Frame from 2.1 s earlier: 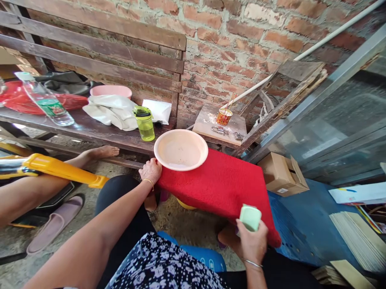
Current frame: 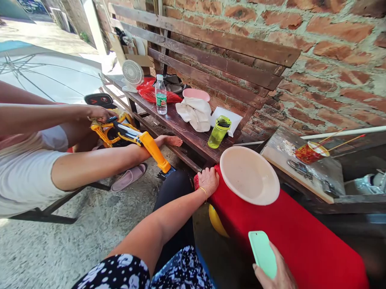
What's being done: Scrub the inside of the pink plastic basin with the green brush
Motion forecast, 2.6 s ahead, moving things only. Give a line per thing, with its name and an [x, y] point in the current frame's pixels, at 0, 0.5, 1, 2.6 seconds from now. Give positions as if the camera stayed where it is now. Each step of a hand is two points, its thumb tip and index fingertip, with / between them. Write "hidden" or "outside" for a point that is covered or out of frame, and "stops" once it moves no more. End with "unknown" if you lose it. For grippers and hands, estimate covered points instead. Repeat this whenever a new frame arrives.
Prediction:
green scrub brush: [263, 254] [247, 220] [273, 246] outside
right hand: [259, 261]/[268, 243] [242, 227]/[244, 217] [269, 252]/[275, 244] outside

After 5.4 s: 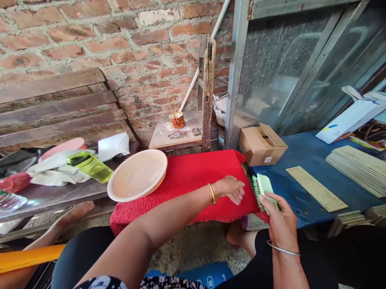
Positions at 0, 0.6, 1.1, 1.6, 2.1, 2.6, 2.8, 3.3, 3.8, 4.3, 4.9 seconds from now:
green scrub brush: [264, 193] [269, 194] [260, 194] [264, 199] [259, 197] [241, 196] [270, 198] [250, 194] [258, 194] [264, 196] [264, 195]
left hand: [246, 184]/[243, 193] [246, 219]/[249, 209] [235, 223]/[238, 205] [182, 205]/[185, 194] [182, 202]/[185, 194] stops
right hand: [260, 195]/[265, 194] [264, 196]/[268, 196] [252, 198]/[256, 197] [255, 204]/[259, 201] [251, 203]/[255, 200] [245, 204]/[247, 199] [256, 201]/[260, 198] [250, 203]/[253, 198] [254, 201]/[257, 197] [256, 200]/[262, 197] [254, 200]/[261, 198]

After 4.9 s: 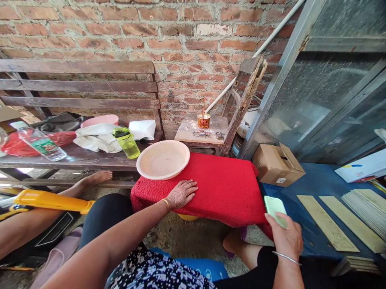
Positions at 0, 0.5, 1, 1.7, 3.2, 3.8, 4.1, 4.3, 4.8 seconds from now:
green scrub brush: [276, 210] [275, 214] [239, 194] [217, 187] [258, 198] [265, 202] [222, 192] [210, 193] [229, 191]
right hand: [266, 212]/[271, 213] [268, 219]/[274, 222] [235, 201]/[239, 198] [217, 194]/[219, 189] [250, 200]/[257, 199] [257, 203]/[262, 204] [219, 197]/[223, 196] [210, 198]/[212, 196] [225, 194]/[230, 194]

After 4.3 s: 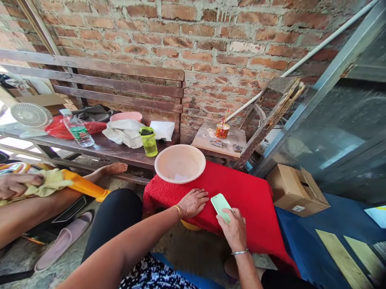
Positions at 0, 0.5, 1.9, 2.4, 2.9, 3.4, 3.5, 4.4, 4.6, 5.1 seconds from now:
green scrub brush: [221, 207] [243, 209] [218, 180] [275, 195] [221, 169] [251, 177] [220, 169] [275, 198] [259, 193] [215, 183]
left hand: [205, 204]/[210, 200] [204, 203]/[210, 199] [197, 204]/[199, 195] [195, 205]/[200, 195] [193, 201]/[198, 194] [194, 202]/[198, 194] [194, 202]/[198, 194] [191, 201]/[197, 194] [192, 201]/[198, 194] [189, 201]/[191, 199]
right hand: [221, 213]/[223, 211] [238, 213]/[242, 213] [216, 185]/[218, 182] [265, 192]/[274, 196] [220, 176]/[221, 172] [246, 180]/[251, 180] [218, 174]/[220, 171] [275, 191]/[273, 195] unknown

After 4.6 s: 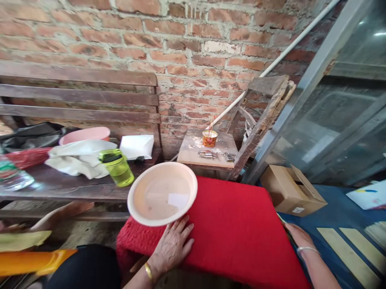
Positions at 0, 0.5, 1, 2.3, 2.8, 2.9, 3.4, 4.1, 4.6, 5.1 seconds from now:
green scrub brush: [260, 206] [212, 206] [224, 216] [180, 243] [192, 243] [172, 244] [232, 253] [160, 242] [169, 243] [216, 235]
left hand: [187, 238]/[193, 226] [182, 243]/[184, 237] [166, 241]/[166, 232] [162, 239]/[166, 230] [156, 236]/[163, 230] [155, 236]/[162, 230] [145, 232]/[151, 229] stops

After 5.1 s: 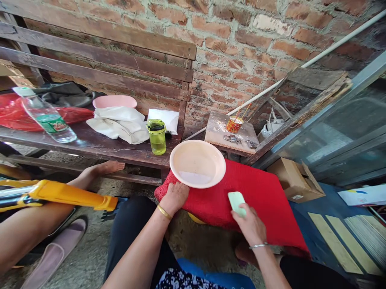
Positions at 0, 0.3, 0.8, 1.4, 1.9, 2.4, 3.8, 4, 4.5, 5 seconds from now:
green scrub brush: [237, 203] [279, 220] [245, 207] [293, 225] [292, 224] [291, 224] [288, 216] [233, 200] [235, 195] [260, 200]
left hand: [182, 192]/[185, 191] [182, 191]/[186, 190] [199, 202]/[201, 199] [204, 213]/[209, 198] [205, 212]/[209, 198] [209, 210]/[215, 196] [207, 215]/[210, 201] [194, 203]/[195, 199] [191, 200]/[192, 197] [211, 207]/[211, 203]
right hand: [235, 210]/[239, 208] [272, 217]/[278, 221] [245, 216]/[246, 211] [289, 227]/[294, 228] [289, 226]/[293, 226] [287, 226]/[292, 227] [281, 219]/[284, 217] [234, 208]/[234, 204] [231, 198]/[235, 197] [259, 203]/[262, 204]

